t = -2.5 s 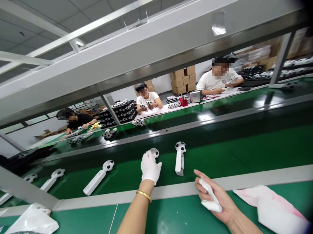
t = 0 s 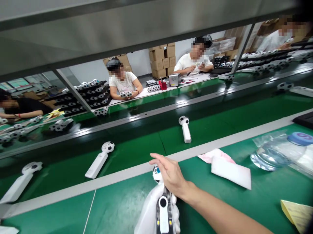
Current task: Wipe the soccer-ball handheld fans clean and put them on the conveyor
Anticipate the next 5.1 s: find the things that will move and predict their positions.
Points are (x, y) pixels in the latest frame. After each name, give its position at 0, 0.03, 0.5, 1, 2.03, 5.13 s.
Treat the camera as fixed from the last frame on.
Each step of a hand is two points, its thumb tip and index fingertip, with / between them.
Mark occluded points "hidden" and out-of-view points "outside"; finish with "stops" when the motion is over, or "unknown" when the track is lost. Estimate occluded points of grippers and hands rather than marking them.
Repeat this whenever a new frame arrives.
white wiping cloth: hidden hidden (189, 163) hidden hidden (164, 167)
white foam sheet: (231, 173) (231, 173) (231, 173) (227, 169) (190, 186) (231, 166)
soccer-ball handheld fan: (163, 205) (163, 205) (162, 203) (168, 206) (171, 192) (206, 122)
soccer-ball handheld fan: (100, 161) (100, 161) (100, 161) (100, 161) (100, 161) (169, 192)
left hand: (165, 185)/(177, 206) (166, 186)/(177, 205) (171, 190)/(175, 190) (168, 197)/(171, 194) (176, 193)/(163, 177) (177, 189)/(176, 189)
right hand: (158, 161)/(152, 154) (158, 161)/(151, 154) (183, 148)/(181, 146) (231, 173)/(223, 158) (205, 196)/(182, 181) (158, 160)/(152, 162)

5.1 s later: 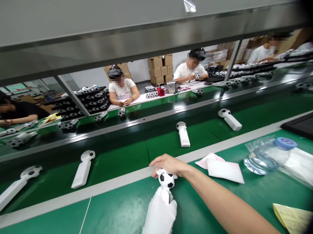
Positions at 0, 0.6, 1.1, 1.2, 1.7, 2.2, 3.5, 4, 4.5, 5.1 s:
white wiping cloth: (161, 172) (163, 169) (174, 167) (176, 166) (161, 172) (174, 168) (175, 170) (158, 174) hidden hidden
soccer-ball handheld fan: (165, 195) (165, 196) (167, 196) (163, 196) (161, 199) (164, 185) (164, 139) stops
soccer-ball handheld fan: (83, 169) (83, 169) (83, 169) (83, 169) (83, 169) (83, 169) (160, 190) (163, 193) (160, 201) (162, 197)
left hand: (174, 194)/(174, 194) (169, 189)/(172, 195) (168, 190)/(174, 191) (162, 185)/(172, 188) (159, 186)/(169, 193) (168, 179)/(167, 181) (169, 196)/(165, 193) (170, 198)/(166, 195) (161, 190)/(166, 194) (159, 190)/(165, 193)
right hand: (156, 165)/(150, 167) (162, 157)/(157, 154) (171, 153)/(169, 151) (174, 150)/(172, 148) (159, 159)/(154, 151) (167, 152)/(166, 149) (170, 157)/(166, 155) (151, 169)/(148, 173) (158, 161)/(151, 157) (158, 163)/(155, 160)

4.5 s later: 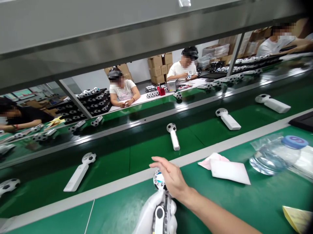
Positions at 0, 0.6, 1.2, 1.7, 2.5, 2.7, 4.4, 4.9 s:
white wiping cloth: hidden hidden (182, 187) (181, 191) (179, 188) (177, 179) (161, 186) (162, 185)
soccer-ball handheld fan: (161, 207) (165, 201) (160, 198) (160, 200) (161, 195) (154, 178) (192, 131) (192, 131)
soccer-ball handheld fan: (80, 172) (80, 172) (80, 172) (80, 172) (80, 172) (80, 172) (163, 206) (170, 217)
left hand: (163, 192)/(169, 196) (161, 192)/(168, 196) (159, 189)/(164, 189) (157, 190)/(162, 194) (157, 186)/(164, 190) (158, 165)/(160, 166) (170, 203)/(173, 199) (172, 204)/(177, 202)
right hand: (159, 163)/(152, 159) (160, 164)/(156, 162) (167, 167)/(159, 165) (163, 174)/(156, 165) (164, 163)/(158, 165) (169, 162)/(166, 161) (155, 177)/(153, 183) (158, 187)/(153, 191)

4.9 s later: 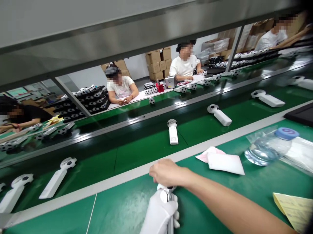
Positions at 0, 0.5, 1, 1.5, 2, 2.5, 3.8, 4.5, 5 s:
white wiping cloth: (161, 177) (162, 175) (168, 173) (174, 171) (174, 171) (173, 172) (177, 164) (158, 169) (164, 172)
soccer-ball handheld fan: (167, 205) (161, 197) (162, 192) (145, 193) (146, 182) (144, 159) (189, 126) stops
soccer-ball handheld fan: (58, 178) (58, 178) (58, 178) (58, 178) (58, 178) (58, 178) (155, 189) (159, 188) (167, 190)
left hand: (170, 195)/(175, 192) (163, 189)/(171, 189) (160, 187)/(169, 187) (141, 178)/(159, 178) (141, 172)/(156, 167) (149, 150)/(158, 154) (168, 192)/(164, 189) (169, 184)/(169, 181) (172, 192)/(176, 196)
right hand: (157, 180)/(152, 183) (159, 161)/(152, 155) (157, 159)/(154, 158) (166, 156)/(164, 155) (167, 155)/(164, 155) (166, 156)/(164, 156) (172, 148)/(169, 148) (156, 161)/(150, 161) (153, 169)/(150, 175)

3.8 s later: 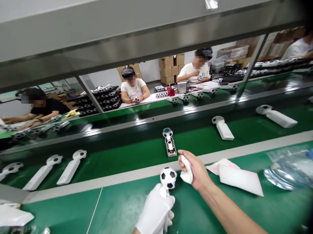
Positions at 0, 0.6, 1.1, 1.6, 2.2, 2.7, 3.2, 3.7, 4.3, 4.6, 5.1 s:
white wiping cloth: (186, 170) (165, 173) (172, 176) (172, 173) (173, 168) (180, 165) (173, 180) (182, 175) (191, 169) (186, 169) (179, 170)
soccer-ball handheld fan: (166, 192) (168, 192) (176, 195) (169, 201) (174, 202) (167, 194) (157, 165) (168, 144) stops
soccer-ball handheld fan: (71, 167) (71, 167) (71, 167) (71, 167) (71, 167) (71, 167) (71, 167) (107, 155) (170, 196) (174, 201) (178, 206)
left hand: (173, 198)/(169, 194) (175, 190)/(175, 187) (178, 199)/(181, 204) (173, 193)/(179, 197) (174, 189)/(179, 190) (169, 186)/(174, 187) (159, 155)/(161, 158) (123, 154)/(115, 147) (168, 193)/(171, 191) (180, 202)/(181, 202) (182, 203)/(182, 203)
right hand: (182, 153)/(178, 153) (163, 164)/(157, 163) (161, 172)/(157, 178) (167, 163)/(161, 156) (171, 154)/(167, 151) (177, 149)/(173, 148) (175, 185)/(167, 174) (181, 168)/(176, 164) (186, 155)/(182, 155) (163, 176)/(156, 172) (165, 178)/(159, 175)

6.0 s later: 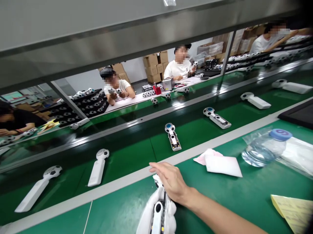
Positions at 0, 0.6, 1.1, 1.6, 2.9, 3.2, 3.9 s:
white wiping cloth: (157, 179) (172, 171) (177, 182) (175, 183) (180, 187) (176, 188) (178, 171)
soccer-ball handheld fan: (158, 209) (161, 196) (152, 197) (152, 196) (156, 196) (150, 172) (142, 145)
left hand: (163, 194)/(169, 194) (162, 193)/(165, 190) (152, 192)/(157, 189) (149, 191)/(153, 196) (163, 191)/(160, 195) unknown
right hand: (159, 171)/(150, 164) (164, 156)/(160, 159) (161, 169)/(153, 168) (161, 173)/(152, 166) (161, 175)/(154, 172) (160, 172)/(153, 171) (169, 157)/(165, 158)

